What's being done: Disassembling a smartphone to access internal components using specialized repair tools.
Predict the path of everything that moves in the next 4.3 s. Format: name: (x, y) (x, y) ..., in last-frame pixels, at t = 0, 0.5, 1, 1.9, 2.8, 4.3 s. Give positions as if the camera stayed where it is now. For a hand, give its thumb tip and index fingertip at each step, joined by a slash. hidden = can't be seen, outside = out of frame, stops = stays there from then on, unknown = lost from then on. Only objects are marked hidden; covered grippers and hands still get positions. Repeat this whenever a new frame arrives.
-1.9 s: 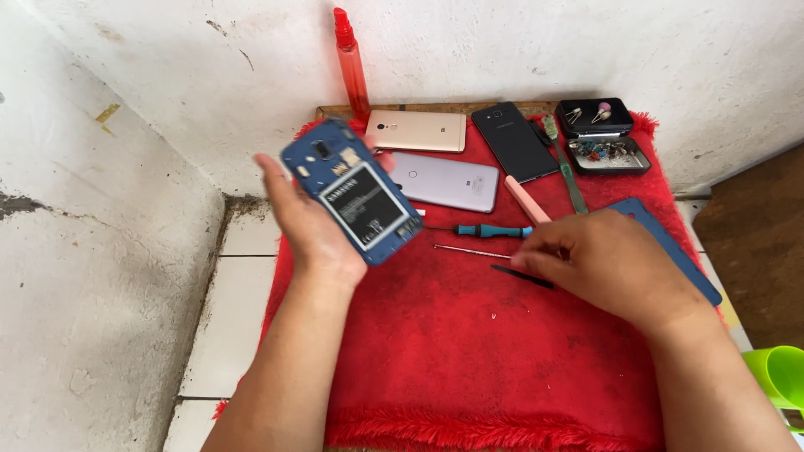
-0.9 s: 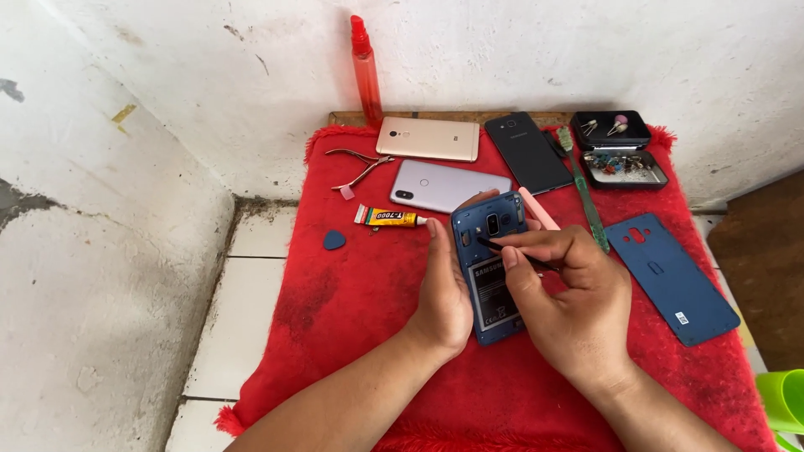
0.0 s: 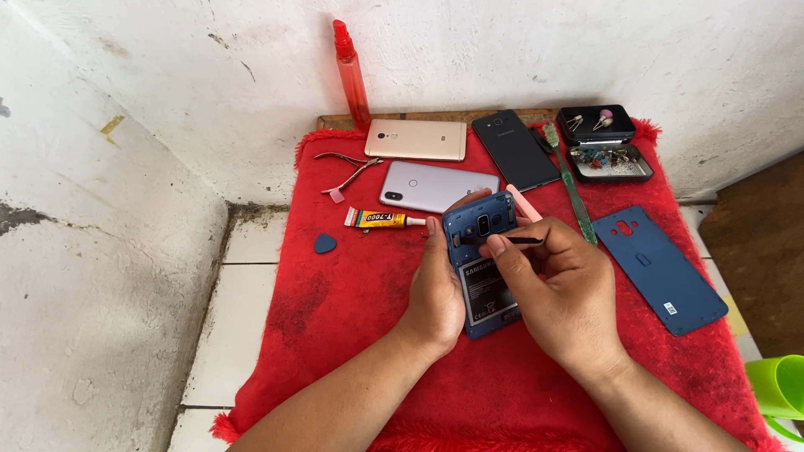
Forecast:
blue Samsung phone body: (485, 264) (488, 266) (487, 272) (482, 269) (397, 212) (428, 227)
thin black pry tool: (509, 241) (508, 229) (496, 231) hidden (491, 316) (491, 316)
green toothbrush: (570, 186) (570, 186) (570, 186) (570, 186) (570, 186) (421, 217)
left hand: (431, 218)/(489, 193) (429, 215)/(494, 199) (436, 214)/(490, 201) (437, 236)/(472, 222) (347, 194)/(388, 147) (384, 207)/(412, 153)
right hand: (495, 242)/(495, 243) (497, 234)/(505, 227) (493, 233)/(522, 217) (489, 259)/(505, 261) (547, 238)/(543, 232) (474, 271)/(454, 225)

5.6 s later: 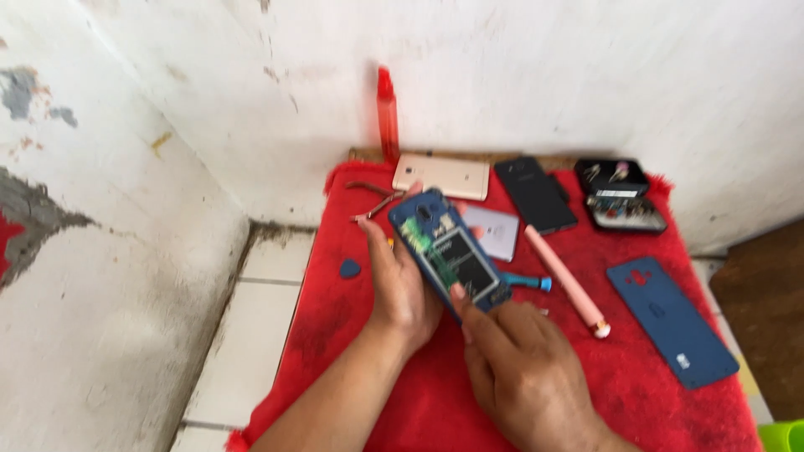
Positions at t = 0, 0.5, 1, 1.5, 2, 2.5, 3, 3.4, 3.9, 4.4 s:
blue Samsung phone body: (448, 254) (452, 254) (431, 259) (462, 283) (450, 274) (447, 271) (468, 285) (486, 299) (489, 302) (492, 303)
green toothbrush: (440, 271) (444, 267) (587, 210) (566, 224) (586, 241) stops
left hand: (354, 223)/(419, 184) (383, 217)/(425, 189) (361, 216)/(411, 187) (387, 227)/(465, 202) (374, 222)/(449, 195) (402, 224)/(450, 195) (422, 234)/(474, 202) (450, 250)/(501, 225) (454, 253)/(504, 228) (461, 256)/(512, 232)
right hand: (471, 328)/(457, 290) (482, 324)/(460, 286) (614, 260)/(613, 226) (578, 259)/(589, 247) (531, 287)/(529, 274) (540, 281)/(534, 276) (531, 312)/(547, 257) (447, 374)/(477, 266) stops

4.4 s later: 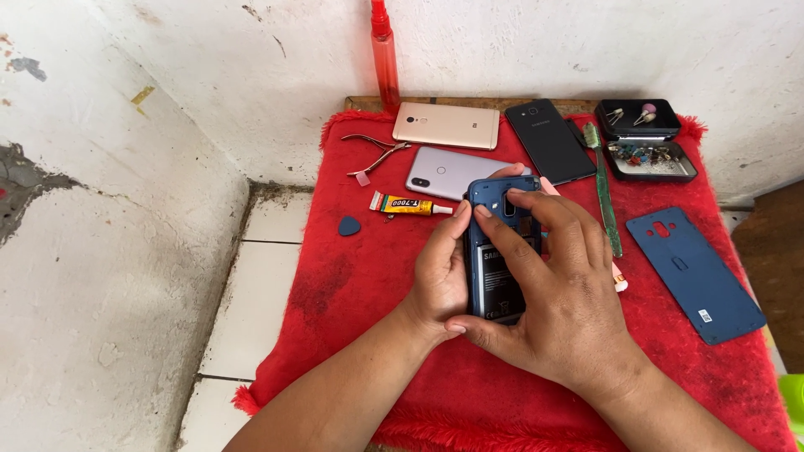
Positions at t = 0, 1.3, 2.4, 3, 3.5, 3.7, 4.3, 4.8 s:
blue Samsung phone body: (501, 251) (528, 206) (729, 135) (739, 137) (703, 139) (671, 142) (506, 209) (525, 250)
copper-backed display panel: hidden (475, 228) (474, 111) (505, 127) (504, 117) (519, 120) (513, 118) (513, 118)
left hand: (467, 201)/(525, 173) (466, 210)/(453, 157) (493, 95)/(469, 60) (532, 121)/(522, 80) (513, 114)/(525, 83) (515, 69)/(527, 58) (532, 183)/(528, 173) (476, 180)/(522, 171)
right hand: (447, 330)/(480, 213) (542, 263)/(539, 182) (784, 179)/(770, 162) (793, 177)/(785, 178) (758, 180)/(750, 163) (723, 177)/(713, 131) (524, 251)/(532, 205) (539, 273)/(511, 201)

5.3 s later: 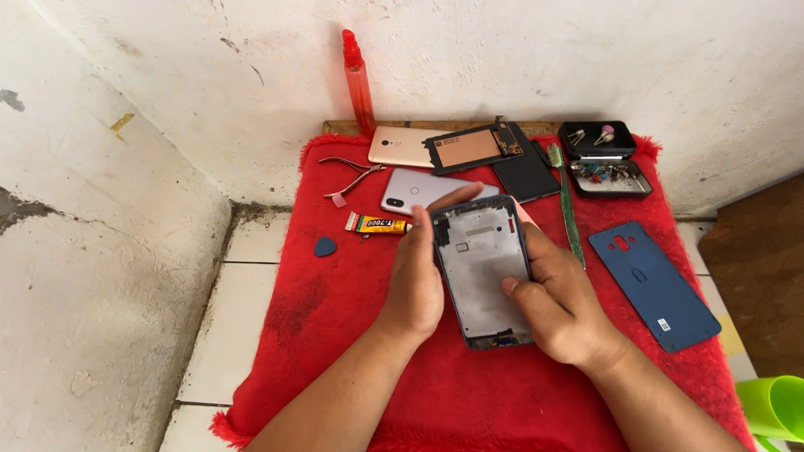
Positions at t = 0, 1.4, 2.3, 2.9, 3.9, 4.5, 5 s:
blue Samsung phone body: (485, 272) (392, 197) (367, 187) (331, 179) (330, 181) (283, 168) (248, 174)
teal precision screwdriver: hidden (484, 252) (680, 218) (656, 222) (436, 178) (430, 189) (439, 178)
blue phone back cover: (653, 285) (653, 285) (653, 285) (642, 262) (437, 201) (425, 215) (423, 205)
left hand: (417, 203)/(479, 183) (374, 179)/(415, 155) (330, 173)/(384, 141) (289, 170)/(352, 133) (306, 149)/(338, 157) (241, 145)/(292, 132) (200, 160)/(256, 133)
right hand: (510, 283)/(493, 266) (495, 269)/(490, 247) (628, 239)/(695, 256) (611, 267)/(664, 252) (428, 227)/(451, 195) (419, 237)/(448, 206) (424, 230)/(452, 196)

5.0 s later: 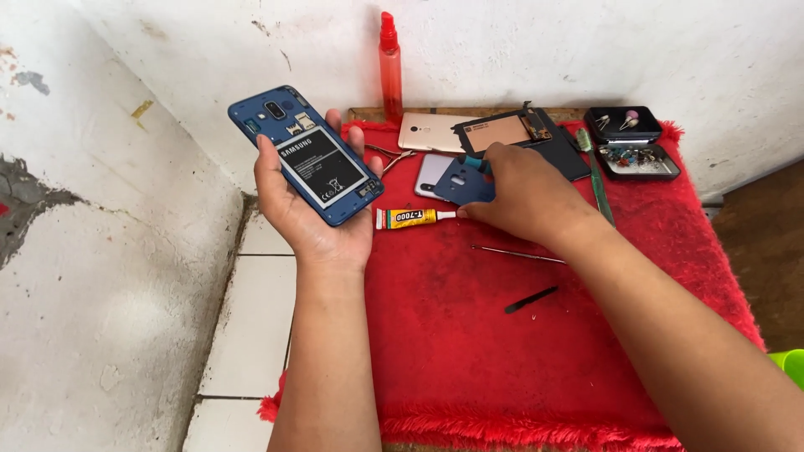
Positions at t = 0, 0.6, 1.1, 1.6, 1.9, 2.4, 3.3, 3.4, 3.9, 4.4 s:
blue Samsung phone body: (306, 156) (278, 150) (349, 160) (304, 163) (359, 161) (378, 169) (364, 164) (364, 166) (386, 167) (378, 165)
teal precision screwdriver: (475, 163) (421, 207) (594, 196) (666, 188) (649, 183) (537, 250) (515, 309) (524, 302) (530, 207) (555, 224)
blue phone back cover: (470, 187) (505, 197) (505, 197) (505, 197) (505, 197) (505, 197) (505, 197) (505, 197) (498, 199) (510, 241)
yellow glue tube: (412, 217) (410, 208) (452, 226) stops
pink pen-shaped tool: (588, 231) (588, 231) (586, 231) (650, 221) (654, 237) (685, 218) stops
thin metal spudger: (518, 254) (518, 254) (518, 254) (518, 254) (518, 254) (493, 254) (495, 359) (510, 352) (520, 350) (520, 350)
left hand: (264, 141)/(312, 116) (241, 147)/(270, 112) (315, 142)/(361, 122) (267, 155)/(309, 126) (327, 144)/(372, 118) (349, 147)/(385, 133) (338, 142)/(369, 129) (339, 142)/(369, 130) (345, 142)/(393, 128) (342, 138)/(377, 136)
right hand: (462, 214)/(489, 181) (417, 232)/(441, 223) (578, 235)/(606, 227) (631, 225)/(665, 236) (613, 202)/(650, 210) (522, 263)/(530, 259) (516, 361)/(525, 340) (517, 346)/(528, 330) (501, 245)/(530, 216) (542, 279)/(543, 236)

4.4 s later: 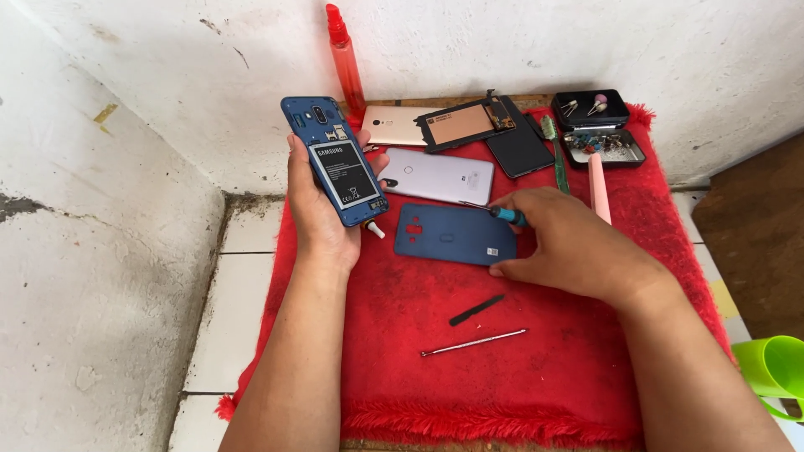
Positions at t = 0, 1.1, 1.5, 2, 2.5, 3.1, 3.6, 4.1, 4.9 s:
blue Samsung phone body: (334, 161) (404, 181) (404, 183) (314, 161) (353, 169) (404, 185) (403, 185) (407, 187) (422, 199)
thin black pry tool: (477, 310) (477, 310) (477, 310) (477, 310) (467, 317) (445, 235) (435, 245) (452, 264) (446, 248)
teal precision screwdriver: (507, 215) (528, 212) (531, 212) (420, 280) (407, 337) stops
blue phone back cover: (456, 235) (442, 253) stops
left hand: (291, 135)/(334, 131) (361, 162)/(421, 133) (360, 161)/(426, 138) (247, 156)/(323, 117) (307, 152)/(366, 123) (418, 205)/(432, 148) (413, 202)/(424, 146) (410, 201)/(431, 149) (420, 205)/(455, 167)
right hand: (506, 271)/(507, 227) (511, 216)/(519, 202) (519, 210)/(526, 201) (432, 274)/(422, 272) (493, 309)/(491, 324) (470, 232)/(464, 237) (455, 240)/(463, 248) (452, 255)/(463, 254) (474, 247)/(461, 242)

